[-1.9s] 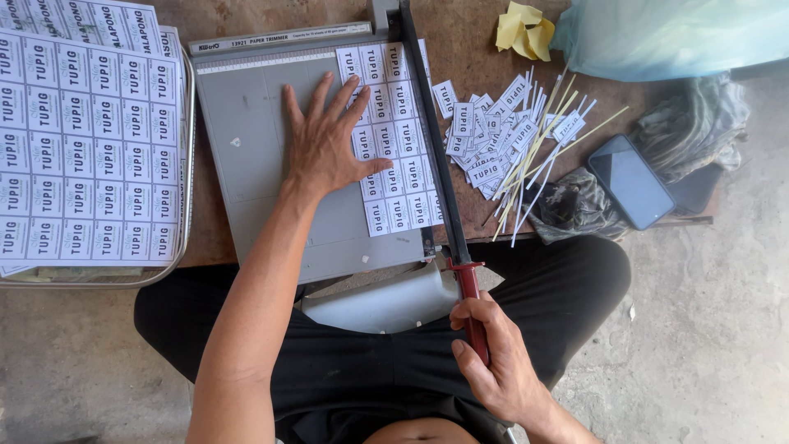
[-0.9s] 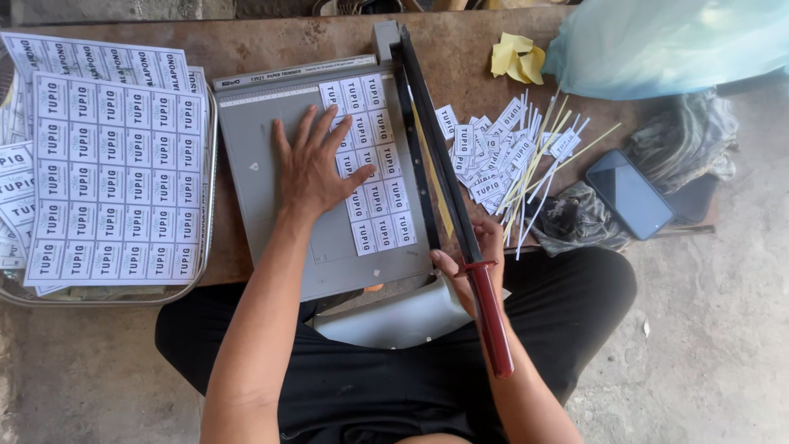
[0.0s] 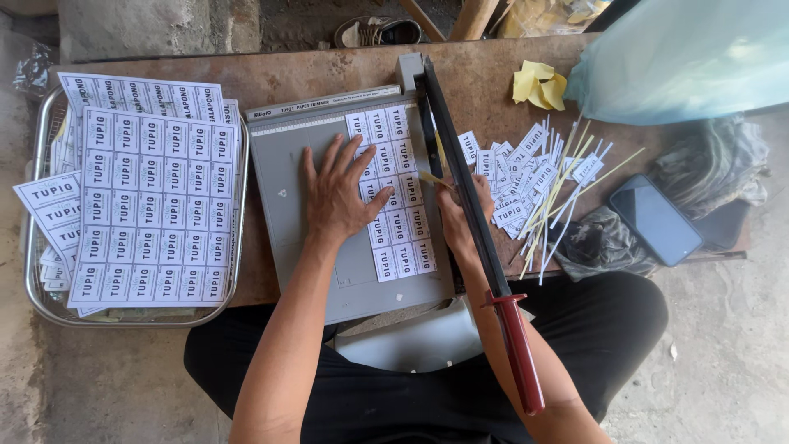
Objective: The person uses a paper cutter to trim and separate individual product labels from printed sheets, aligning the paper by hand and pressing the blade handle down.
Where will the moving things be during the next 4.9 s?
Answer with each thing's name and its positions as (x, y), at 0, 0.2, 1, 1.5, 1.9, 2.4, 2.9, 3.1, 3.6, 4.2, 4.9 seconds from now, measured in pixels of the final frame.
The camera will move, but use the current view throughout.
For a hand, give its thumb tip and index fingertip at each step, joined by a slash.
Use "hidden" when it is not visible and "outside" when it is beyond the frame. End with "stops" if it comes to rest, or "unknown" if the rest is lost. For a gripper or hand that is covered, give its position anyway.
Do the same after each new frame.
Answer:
paper cutter blade arm with red handle: (483, 244) (483, 244) (483, 244) (486, 248) (477, 246) (477, 245) (465, 233) (459, 222) (485, 235) stops
partly cut TUPIG label sheet: (391, 192) (389, 192) (394, 196) (429, 186) (430, 185) (431, 183) (431, 183) (423, 184) (406, 185) stops
cut label strip with yellow backing: (436, 173) (442, 155) (468, 131) hidden hidden hidden hidden hidden hidden hidden hidden
cut label strip with yellow backing: hidden hidden hidden hidden hidden hidden hidden (465, 202) (465, 202) (451, 193) (478, 161)
left hand: (393, 192)/(373, 150) (392, 193)/(373, 151) (393, 204)/(377, 150) (433, 207)/(412, 145) (436, 205)/(412, 142) (433, 221)/(406, 140) (434, 222)/(405, 142) (431, 220)/(405, 140) (419, 212)/(385, 139) (410, 197)/(384, 142) (405, 197)/(384, 142)
right hand: (443, 185)/(446, 179) (445, 167)/(451, 151) (454, 166)/(457, 132) (545, 408)/(520, 317) (496, 389)/(486, 347) (493, 377)/(486, 342) (481, 362)/(479, 341) (468, 347)/(469, 331) (472, 285)/(505, 246) (458, 218)/(470, 217) (457, 163)/(462, 153)

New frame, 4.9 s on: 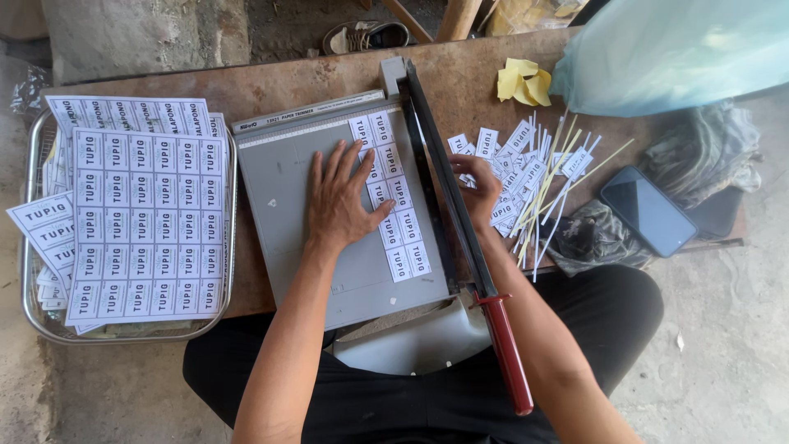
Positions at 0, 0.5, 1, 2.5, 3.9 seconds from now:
partly cut TUPIG label sheet: (390, 195) (397, 198) (419, 189) (426, 186) (407, 186)
left hand: (394, 207)/(371, 153) (382, 209)/(375, 155) (417, 214)/(393, 152) (427, 225)/(403, 147) (420, 240)/(406, 178)
right hand: (445, 170)/(450, 160) (441, 156)/(435, 116) (527, 327)/(521, 268) (472, 393)/(482, 360) (545, 405)/(513, 366)

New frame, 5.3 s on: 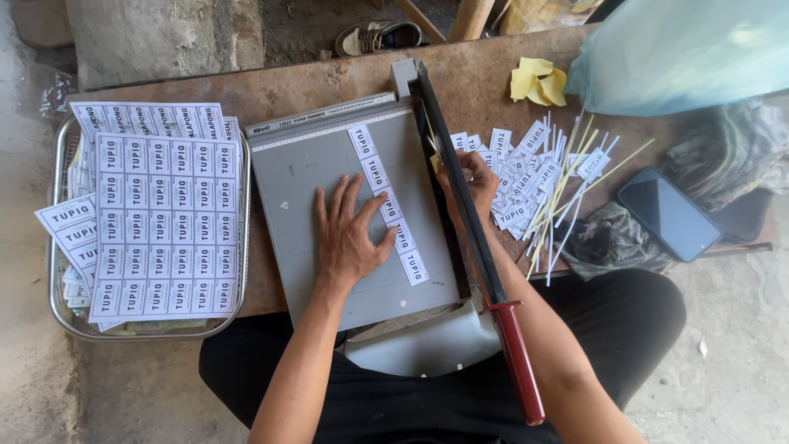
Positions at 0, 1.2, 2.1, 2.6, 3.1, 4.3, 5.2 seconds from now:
paper cutter blade arm with red handle: (478, 249) (478, 249) (459, 229) (458, 228) (459, 228) (455, 223) (456, 230)
partly cut TUPIG label sheet: (388, 205) (385, 199) (381, 184) (368, 186) (389, 178) (385, 176) (405, 162)
left hand: (393, 231)/(384, 198) (410, 212)/(405, 196) (411, 188)/(403, 176) (407, 187)/(399, 175) (407, 183)/(402, 175) (413, 181)/(408, 170) (405, 171)/(401, 161)
right hand: (443, 166)/(449, 161) (532, 309)/(540, 253) (462, 360)/(474, 352) (467, 354)/(476, 349) (469, 362)/(479, 354) (465, 348)/(474, 345) (453, 184)/(460, 161)

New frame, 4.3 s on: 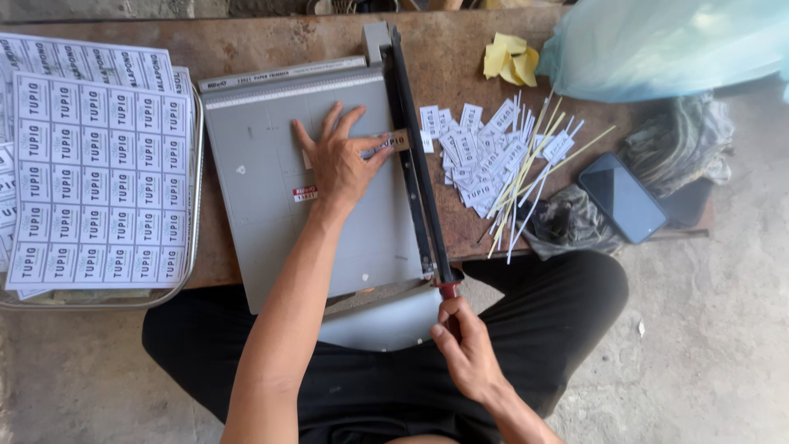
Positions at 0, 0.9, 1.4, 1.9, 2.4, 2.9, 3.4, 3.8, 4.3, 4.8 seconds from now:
paper cutter blade arm with red handle: (430, 201) (431, 209) (431, 209) (427, 204) (433, 212) (432, 204) (429, 200) (424, 192) (442, 218) (442, 218)
partly cut TUPIG label sheet: (360, 149) (382, 135) (382, 138) (381, 137) (386, 141) (388, 131) (387, 128) (389, 128) (405, 190) hidden
left hand: (389, 156)/(384, 144) (382, 144)/(378, 134) (391, 143)/(387, 137) (391, 143)/(387, 136) (387, 144)/(384, 131) (392, 136)/(390, 129) (392, 133)/(389, 128) (389, 133)/(389, 126) (408, 193)/(399, 205) (195, 200)/(194, 188)
right hand: (435, 326)/(444, 323) (430, 162)/(439, 138) (475, 267)/(501, 222) (433, 338)/(436, 327) (449, 343)/(441, 323) (440, 335)/(435, 317) (435, 332)/(432, 315) (432, 321)/(431, 306) (439, 225)/(449, 191) (422, 157)/(452, 121)

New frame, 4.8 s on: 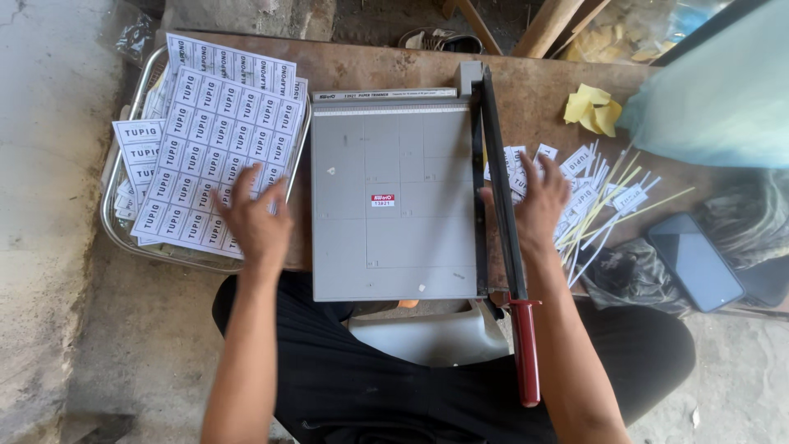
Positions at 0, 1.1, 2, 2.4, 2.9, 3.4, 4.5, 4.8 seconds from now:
full TUPIG label sheet: (218, 164) (218, 164) (229, 164) (227, 159) (257, 123) (389, 224) (401, 181) (400, 181)
left hand: (285, 197)/(287, 186) (276, 199)/(256, 173) (212, 185)/(157, 155) (214, 186)/(162, 156) (153, 160)/(149, 152) (361, 181)/(360, 161) (456, 239)/(463, 143) (456, 240)/(464, 144)
right hand: (488, 186)/(523, 157) (533, 254)/(542, 218) (544, 303)/(555, 293) (546, 301)/(556, 292) (567, 310)/(574, 303) (556, 382)/(555, 321) (504, 380)/(504, 338) (503, 379)/(503, 340)

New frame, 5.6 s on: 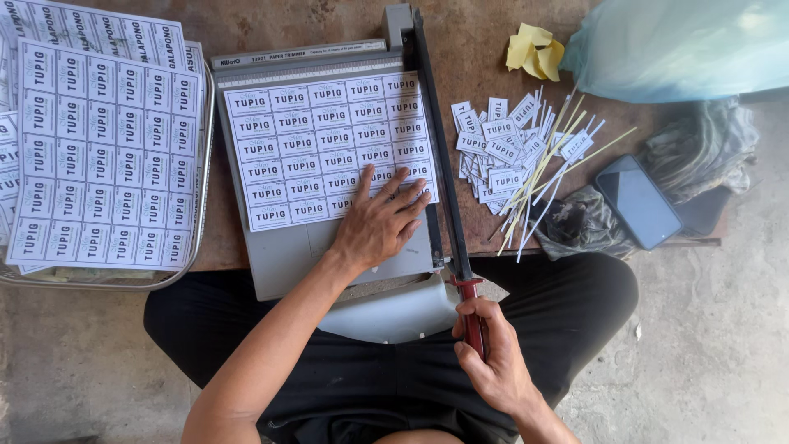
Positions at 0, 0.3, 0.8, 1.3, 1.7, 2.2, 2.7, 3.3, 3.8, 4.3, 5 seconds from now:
paper cutter blade arm with red handle: (450, 210) (448, 208) (443, 196) (463, 214) (463, 214) (463, 214) (473, 220) (477, 225) (471, 223) (464, 221) (464, 222)
full TUPIG label sheet: (330, 150) (329, 150) (331, 148) (318, 202) (322, 187) (364, 179) (368, 165) (363, 162) (363, 161) (365, 161) (365, 153)
left hand: (419, 223)/(428, 199) (418, 224)/(427, 200) (406, 212)/(417, 199) (378, 235)/(376, 224) (376, 176)/(320, 112) (413, 198)/(399, 95) (413, 197)/(409, 85) (409, 194)/(404, 84) (409, 194)/(405, 85) (411, 197)/(409, 87) (423, 262)/(437, 239)
right hand: (460, 347)/(461, 308) (460, 346)/(460, 309) (453, 327)/(454, 303) (442, 182)/(454, 150) (450, 170)/(462, 141) (532, 172)/(536, 153) (480, 366)/(473, 325) (490, 374)/(479, 335) (483, 376)/(474, 333) (473, 368)/(470, 334) (473, 360)/(472, 324)

